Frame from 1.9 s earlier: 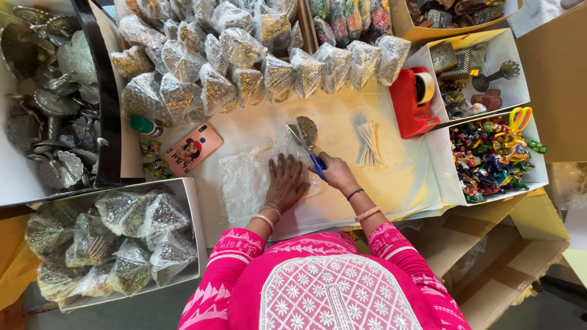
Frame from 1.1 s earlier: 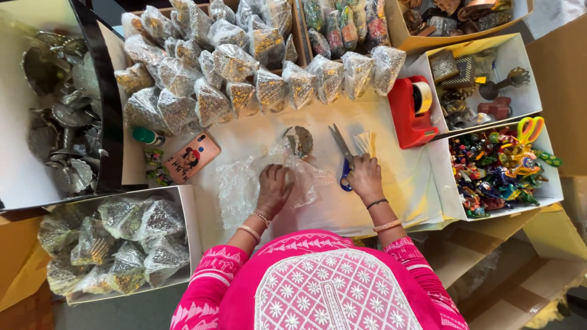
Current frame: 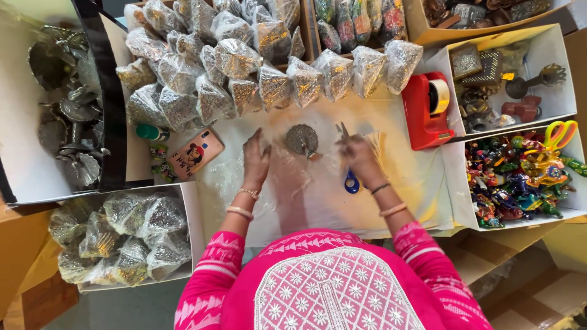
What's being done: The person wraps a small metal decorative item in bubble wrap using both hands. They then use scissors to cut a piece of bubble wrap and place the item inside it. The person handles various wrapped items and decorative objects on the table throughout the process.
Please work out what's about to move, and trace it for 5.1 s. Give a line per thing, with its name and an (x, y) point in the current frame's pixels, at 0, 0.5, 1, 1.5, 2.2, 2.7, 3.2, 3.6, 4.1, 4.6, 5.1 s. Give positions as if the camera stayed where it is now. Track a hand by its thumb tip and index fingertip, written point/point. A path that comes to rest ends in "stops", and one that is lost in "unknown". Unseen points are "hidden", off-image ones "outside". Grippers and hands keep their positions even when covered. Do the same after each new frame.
blue-handled scissors: (349, 160) (349, 160) (349, 160) (349, 160) (349, 160) (349, 160) (349, 160) (349, 160) (346, 159) (364, 178) (357, 220)
clear bubble wrap sheet: (257, 182) (255, 187) (260, 185) (277, 178) (290, 172) (282, 149) (287, 161) (300, 160) (307, 150) stops
small bubble wrap scrap: (344, 147) (373, 157) (497, 291) hidden hidden hidden hidden hidden hidden hidden hidden
left hand: (271, 147)/(262, 130) (253, 163)/(232, 140) (292, 193)/(286, 174) (255, 170)/(253, 162) (271, 165)/(271, 158) (280, 154)/(267, 136) (275, 183)/(253, 162) (284, 178)/(278, 164) (318, 179)/(323, 156) (324, 191)/(330, 172) (327, 187)/(331, 181)
right hand: (339, 151)/(339, 144) (375, 162)/(375, 153) (508, 295)/(510, 295) (467, 277)/(467, 278) (410, 192)/(422, 185) (304, 156)/(299, 152) (319, 152)/(317, 147) (331, 142)/(332, 139) (350, 176)/(354, 165) (361, 199)/(376, 184) (357, 234)/(351, 230)

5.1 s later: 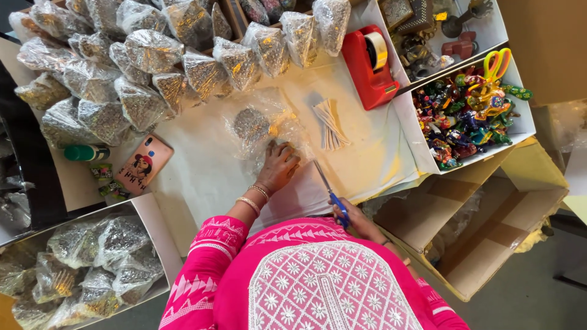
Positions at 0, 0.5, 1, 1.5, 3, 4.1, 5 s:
blue-handled scissors: (331, 193) (329, 198) (323, 189) (323, 191) (325, 184) (323, 183) (322, 179)
right hand: (335, 207)/(328, 204) (334, 211)/(326, 211) (325, 202)/(325, 204) (324, 204)/(326, 208) (328, 194)/(328, 199) (325, 195)/(326, 199) (325, 190)/(325, 195)

